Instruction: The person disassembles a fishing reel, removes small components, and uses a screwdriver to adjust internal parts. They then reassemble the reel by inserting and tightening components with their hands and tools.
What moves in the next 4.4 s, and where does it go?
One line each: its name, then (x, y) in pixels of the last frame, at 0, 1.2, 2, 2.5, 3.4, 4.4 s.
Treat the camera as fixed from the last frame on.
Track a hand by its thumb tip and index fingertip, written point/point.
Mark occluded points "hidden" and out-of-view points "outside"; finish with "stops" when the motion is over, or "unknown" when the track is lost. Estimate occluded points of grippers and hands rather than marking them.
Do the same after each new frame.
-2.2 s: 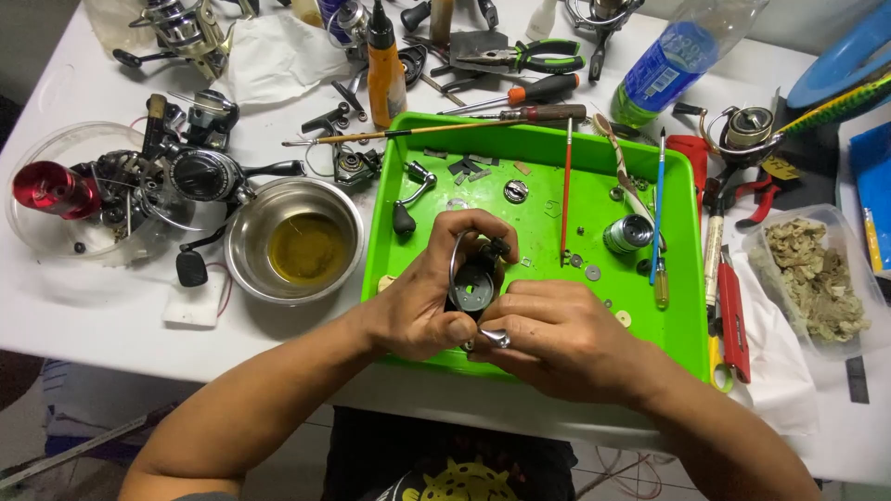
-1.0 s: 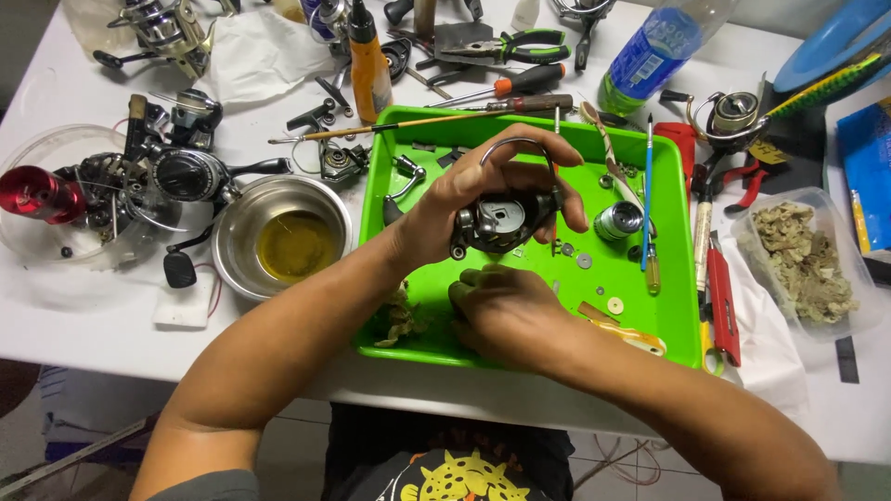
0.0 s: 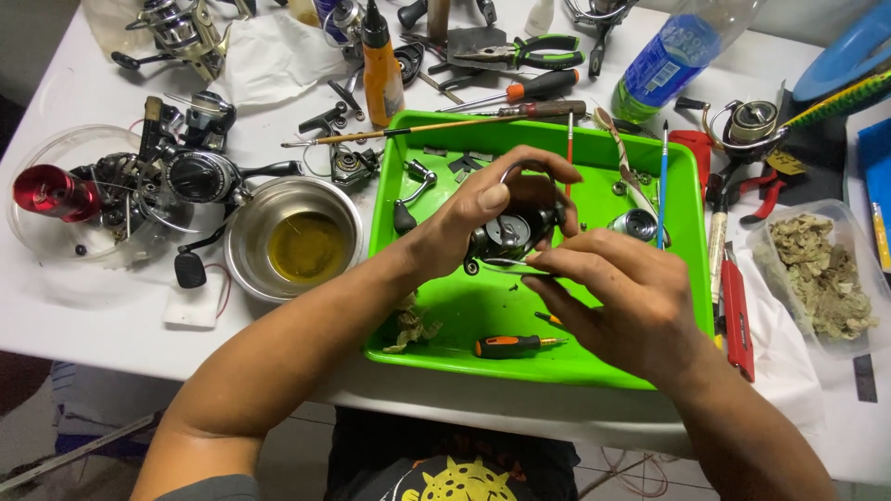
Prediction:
black reel rotor with silver bail wire: (507, 230) (485, 206) (487, 205) (486, 195) (493, 205) (497, 208)
black tweezers: (522, 269) (563, 283) (570, 285) (584, 274) (550, 280) (546, 279)
left hand: (509, 190)/(571, 182) (506, 264)/(500, 146) (513, 249)/(507, 144) (474, 200)/(503, 123) (468, 217)/(515, 137) (475, 217)/(522, 142)
right hand: (525, 279)/(536, 262) (527, 283)/(546, 272) (532, 280)/(548, 274) (559, 276)/(580, 268) (523, 286)/(539, 274) (522, 284)/(538, 275)

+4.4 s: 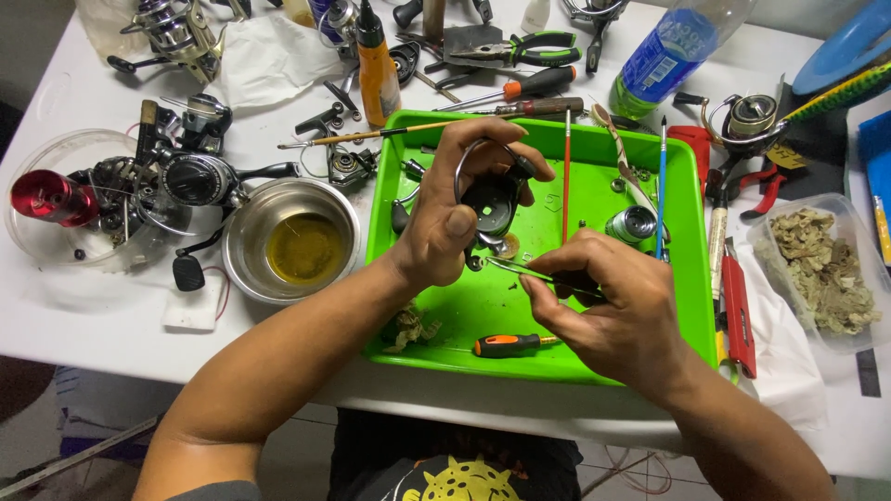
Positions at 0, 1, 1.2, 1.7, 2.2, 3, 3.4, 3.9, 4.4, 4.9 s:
black reel rotor with silver bail wire: (491, 206) (475, 190) (475, 189) (478, 192) (495, 201) (498, 195) (491, 199) (493, 198) (494, 199) (503, 206)
black tweezers: (543, 277) (500, 282) (503, 277) (501, 298) (516, 302) stops
left hand: (469, 216)/(516, 140) (450, 139)/(488, 122) (453, 140)/(489, 121) (461, 145)/(491, 125) (531, 210)/(514, 145) (517, 185)/(515, 145) (525, 188)/(509, 142) (534, 193)/(508, 141) (537, 196)/(508, 141) (518, 169)/(521, 157)
right hand: (519, 282)/(535, 273) (498, 292)/(506, 270) (507, 289)/(511, 265) (509, 308)/(522, 289) (545, 246)/(554, 229) (557, 243)/(552, 230) (552, 239)/(547, 220) (561, 230)/(550, 222) (556, 238)/(547, 220) (541, 245)/(546, 219)

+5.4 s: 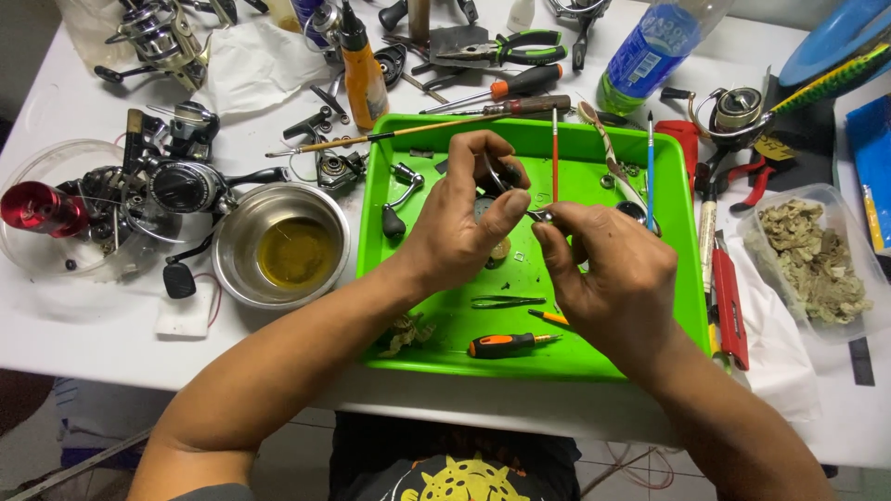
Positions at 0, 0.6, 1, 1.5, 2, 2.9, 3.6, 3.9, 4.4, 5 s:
black reel rotor with silver bail wire: (490, 200) (483, 200) (485, 198) (487, 196) (490, 196) (493, 193) (494, 196) (496, 198) (490, 201) (457, 189)
left hand: (521, 196)/(506, 157) (518, 206)/(488, 139) (521, 209)/(485, 141) (518, 206)/(483, 140) (521, 207)/(486, 143) (518, 205)/(483, 146) (521, 209)/(486, 150) (523, 211)/(489, 151) (491, 180)/(481, 136) (403, 133)/(451, 112)
right hand: (541, 230)/(547, 218) (532, 234)/(549, 206) (550, 220)/(549, 206) (539, 225)/(549, 196) (553, 213)/(546, 204) (558, 217)/(554, 193) (557, 215)/(547, 200) (558, 217)/(548, 206) (538, 223)/(535, 204) (487, 274)/(488, 256)

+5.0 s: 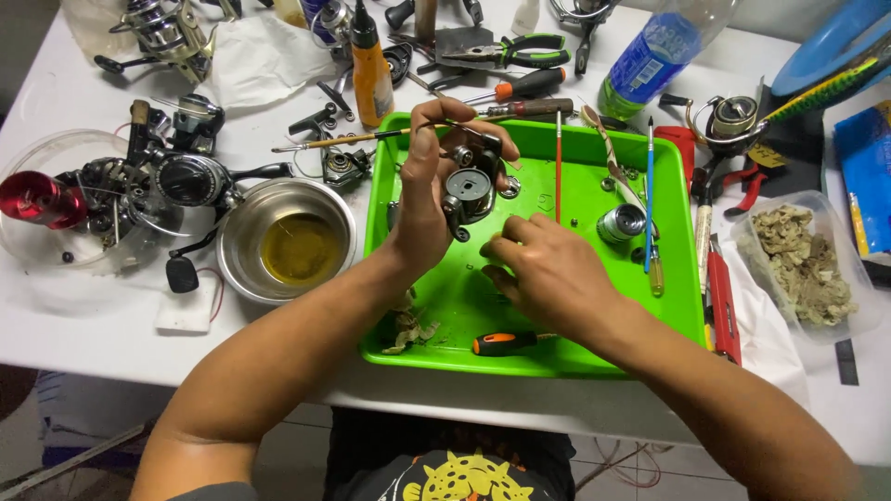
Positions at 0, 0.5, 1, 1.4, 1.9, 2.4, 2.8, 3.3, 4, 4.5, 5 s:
black reel rotor with silver bail wire: (471, 189) (471, 193) (485, 208) (486, 209) (492, 216) (497, 231) (496, 233) (498, 232) (497, 230) (492, 232) (491, 235)
left hand: (421, 133)/(466, 114) (424, 134)/(471, 126) (471, 155)/(499, 148) (478, 161)/(498, 153) (488, 168)/(510, 160) (497, 158)/(530, 183) (501, 165)/(528, 184) (505, 177)/(528, 181) (504, 176)/(526, 178) (484, 141)/(527, 180) (490, 141)/(527, 184)
right hand: (492, 274)/(494, 256) (478, 265)/(480, 258) (520, 201)/(529, 185) (515, 201)/(525, 187) (519, 200)/(540, 190) (530, 204)/(533, 187) (534, 204)/(528, 192) (540, 205)/(536, 201) (534, 209)/(537, 198) (533, 208)/(547, 177) (520, 208)/(517, 191)

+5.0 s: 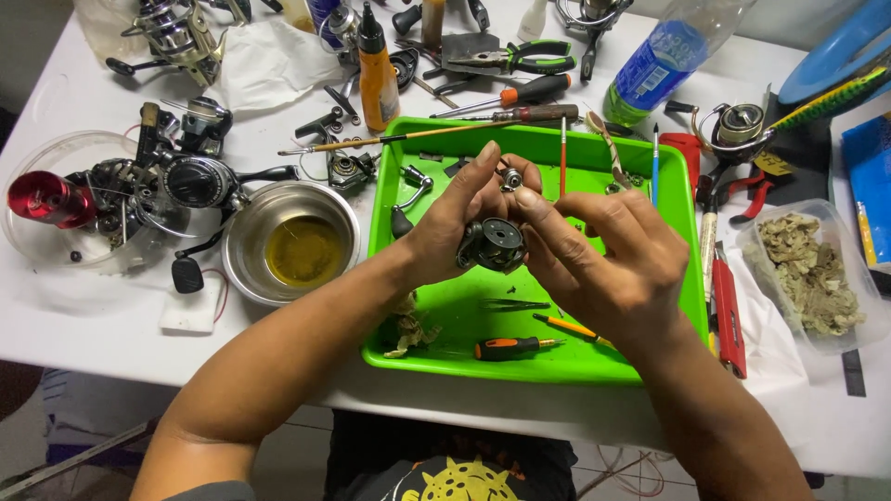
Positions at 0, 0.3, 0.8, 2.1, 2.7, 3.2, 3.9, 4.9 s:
black reel rotor with silver bail wire: (496, 241) (497, 242) (500, 246) (505, 250) (504, 256) (505, 251) (506, 248) (496, 221)
small metal line roller: hidden hidden hidden (562, 205) (560, 208) (553, 215) (550, 210) (554, 227)
left hand: (495, 148)/(532, 190) (496, 151)/(531, 195) (500, 159)/(539, 197) (508, 170)/(542, 202) (512, 176)/(546, 212) (512, 171)/(545, 204) (511, 169)/(543, 204) (479, 139)/(525, 151)
right hand: (524, 215)/(522, 198) (530, 213)/(523, 197) (552, 214)/(572, 194) (560, 208)/(575, 196) (560, 210)/(571, 200) (547, 219)/(567, 207) (548, 214)/(562, 202) (553, 238)/(555, 222)

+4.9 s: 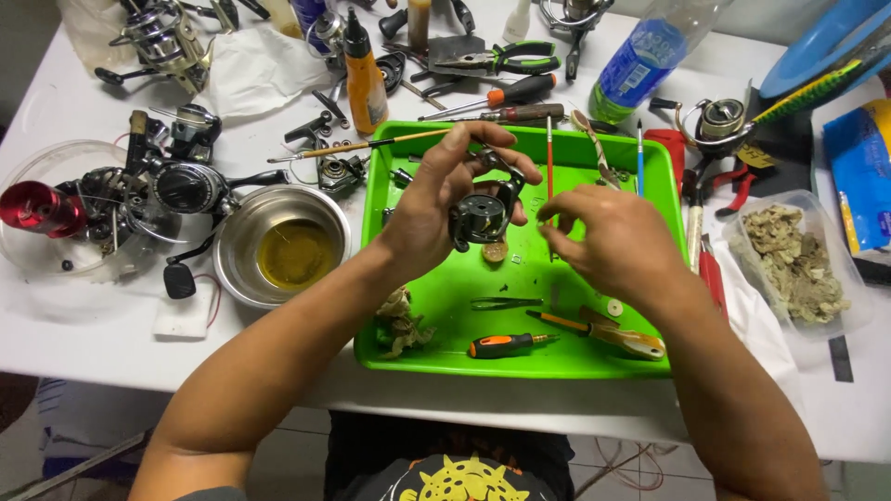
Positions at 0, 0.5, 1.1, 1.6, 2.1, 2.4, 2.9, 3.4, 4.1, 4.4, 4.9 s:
black reel rotor with silver bail wire: (480, 216) (452, 234) (452, 263) hidden hidden hidden (456, 260) stops
short orange and black screwdriver: (505, 344) (505, 344) (505, 344) (505, 344) (505, 344) (505, 344) (505, 343) (632, 206) (589, 205) (583, 200) (590, 195)
small metal line roller: (542, 223) (541, 228) (538, 232) (528, 244) (525, 241) (528, 235) (504, 233) (502, 240) (512, 247) stops
left hand: (462, 136)/(508, 148) (474, 230)/(457, 182) (466, 298)/(465, 240) (527, 264)/(530, 240) (536, 242)/(525, 231) (526, 230)/(530, 233) (505, 243)/(504, 210) (505, 255)/(504, 235) (510, 266)/(504, 220) (510, 264)/(506, 230) (509, 258)/(508, 232)
right hand: (541, 233)/(543, 217) (542, 234)/(544, 221) (542, 237)/(533, 225) (532, 254)/(532, 241) (532, 242)/(530, 231) (532, 238)/(527, 225) (512, 356)/(511, 331) (623, 235)/(647, 177) (582, 226)/(605, 180) (584, 216)/(591, 174) (596, 203)/(595, 168)

